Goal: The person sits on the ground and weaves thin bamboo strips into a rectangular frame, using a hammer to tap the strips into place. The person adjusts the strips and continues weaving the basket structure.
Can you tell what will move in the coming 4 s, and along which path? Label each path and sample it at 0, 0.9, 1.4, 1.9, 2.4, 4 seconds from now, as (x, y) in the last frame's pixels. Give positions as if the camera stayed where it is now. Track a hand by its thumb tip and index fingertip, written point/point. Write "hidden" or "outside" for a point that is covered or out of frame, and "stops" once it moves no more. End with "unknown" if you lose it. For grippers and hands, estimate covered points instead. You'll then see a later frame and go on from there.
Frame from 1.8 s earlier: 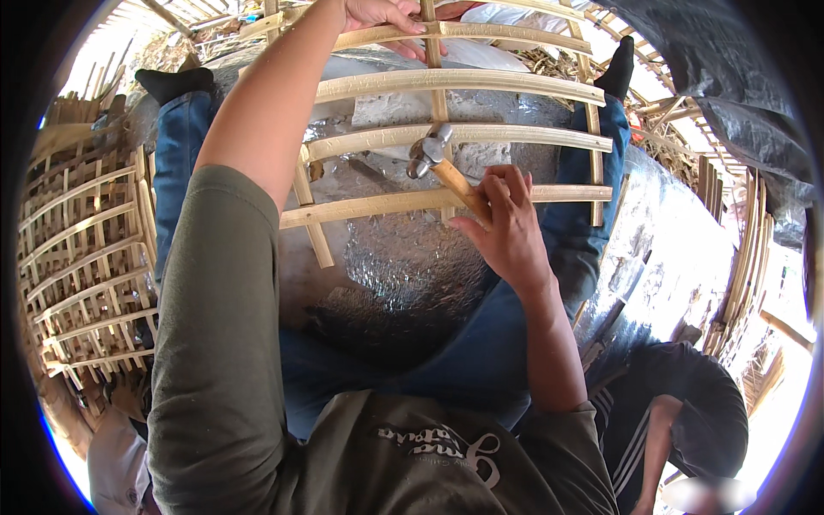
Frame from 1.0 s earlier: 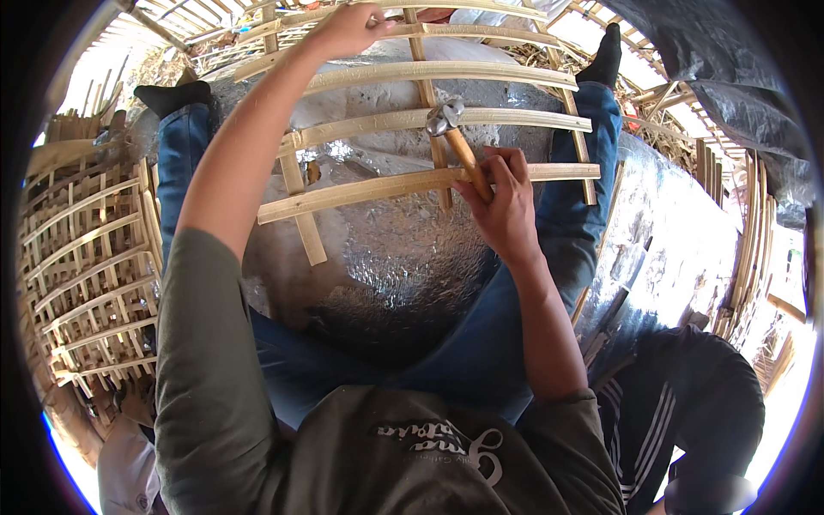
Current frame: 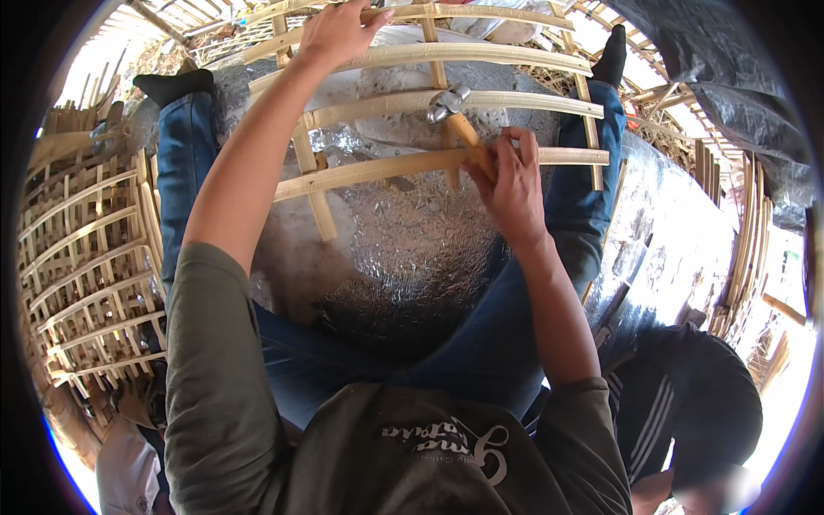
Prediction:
wooden-handled hammer: (462, 126) (465, 109) (469, 97) (466, 101) (462, 95) (533, 119)
bamboo lattice frame: (434, 53) (429, 41) (421, 40) (423, 35) (416, 33) (422, 43)
left hand: (386, 15)/(366, 13) (372, 6)/(351, 8) (360, 6)/(341, 5) (411, 84)/(386, 47) (411, 101)/(393, 64) (410, 103)/(391, 66)
right hand: (468, 165)/(491, 143) (466, 149)/(492, 127) (468, 136)/(493, 116) (462, 136)/(485, 116) (460, 134)/(484, 117) (520, 137)/(536, 131)

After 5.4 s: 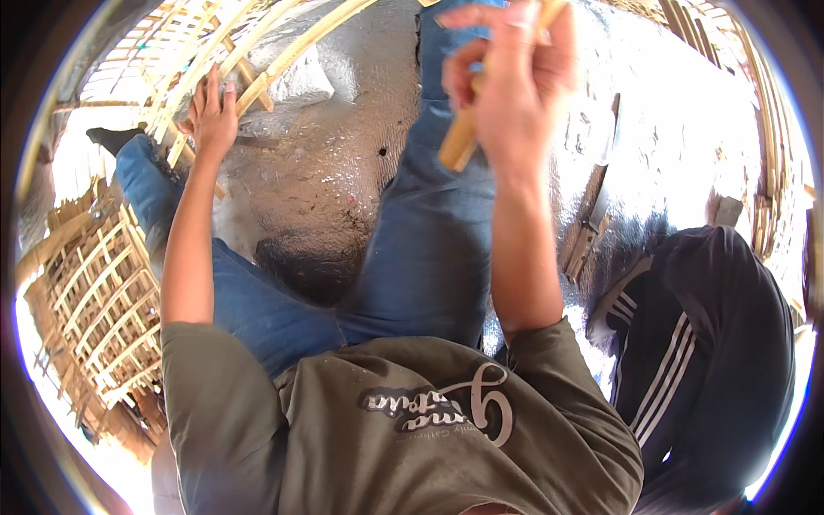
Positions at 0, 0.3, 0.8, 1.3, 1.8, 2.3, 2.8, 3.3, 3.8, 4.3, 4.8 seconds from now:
wooden-handled hammer: (534, 32) (606, 96) (523, 188) (530, 222) stops
right hand: (522, 11)/(492, 3) (595, 122)/(600, 124) (533, 215)/(541, 206) (616, 150)/(621, 140) (595, 138)/(599, 128) (597, 135)/(602, 127) (599, 135)/(598, 129) (601, 135)/(601, 131) (595, 128)/(595, 123) (599, 131)/(601, 128) (619, 133)/(625, 131)

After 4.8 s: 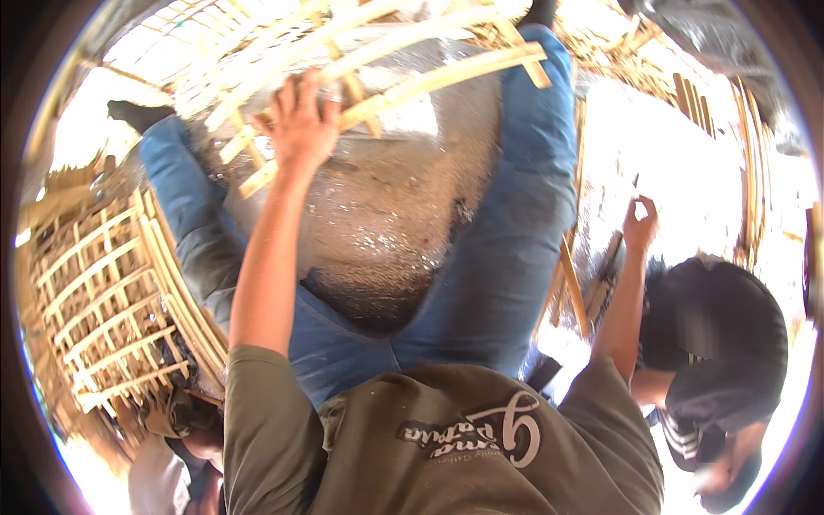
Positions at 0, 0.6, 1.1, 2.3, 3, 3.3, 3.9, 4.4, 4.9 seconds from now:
bamboo lattice frame: (322, 36) (327, 31) (328, 37) (343, 65) stops
small metal nail: (637, 197) (643, 187) (567, 100) (376, 97) (377, 97) (377, 97) (374, 100) stops
left hand: (335, 94)/(315, 68) (340, 93)/(319, 66) (343, 93)/(323, 64) (341, 96)/(313, 68) (340, 98)/(312, 66) (339, 99)/(310, 66) (339, 98)/(311, 67) (345, 93)/(322, 66) (346, 96)/(351, 81)
right hand: (633, 201)/(637, 199) (647, 188)/(655, 181) (566, 112)/(567, 104) (379, 100)/(381, 98) (377, 101)/(382, 97) (380, 101)/(383, 99) (377, 102)/(379, 101) stops

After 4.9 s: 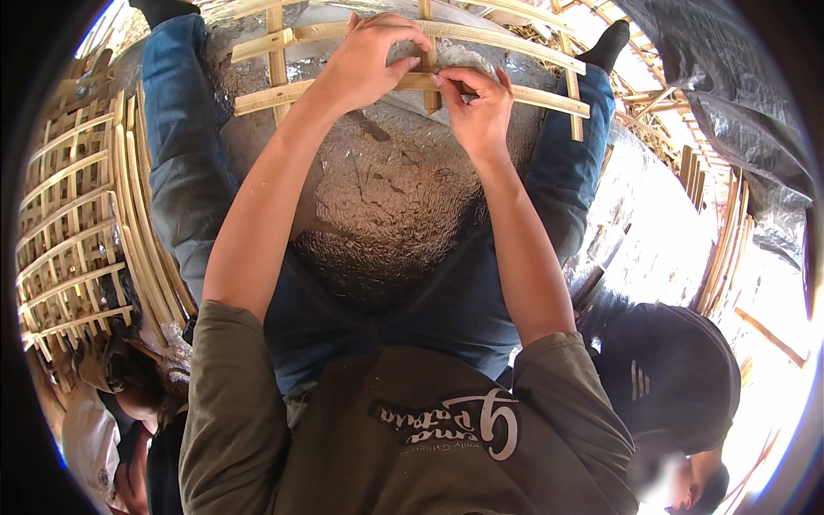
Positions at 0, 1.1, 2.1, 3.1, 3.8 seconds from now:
left hand: (412, 59)/(425, 45) (432, 78)/(430, 69) stops
right hand: (436, 79)/(438, 78) (437, 92)/(448, 75) (441, 70)/(444, 68) (440, 69)/(448, 62) (465, 62)/(455, 62)

